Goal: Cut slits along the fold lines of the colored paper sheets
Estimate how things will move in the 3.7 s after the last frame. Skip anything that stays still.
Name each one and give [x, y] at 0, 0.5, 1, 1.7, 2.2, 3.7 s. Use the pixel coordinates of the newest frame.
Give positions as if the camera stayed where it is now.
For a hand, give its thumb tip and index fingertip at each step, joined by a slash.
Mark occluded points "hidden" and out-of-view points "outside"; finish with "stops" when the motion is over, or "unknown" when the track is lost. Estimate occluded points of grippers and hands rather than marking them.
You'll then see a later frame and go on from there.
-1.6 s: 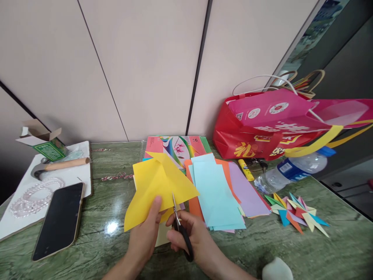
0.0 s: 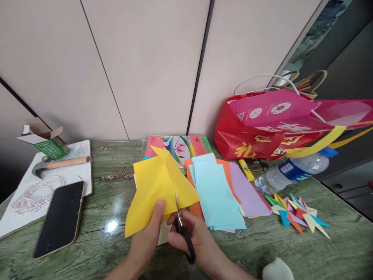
black-handled scissors: [181, 226] [181, 225] [183, 221] [183, 214] [185, 212] [185, 212]
right hand: [167, 246]/[172, 228] [166, 233]/[170, 229] [169, 226]/[174, 229] [171, 220]/[172, 214] [174, 218]/[172, 210] [174, 214]/[178, 217]

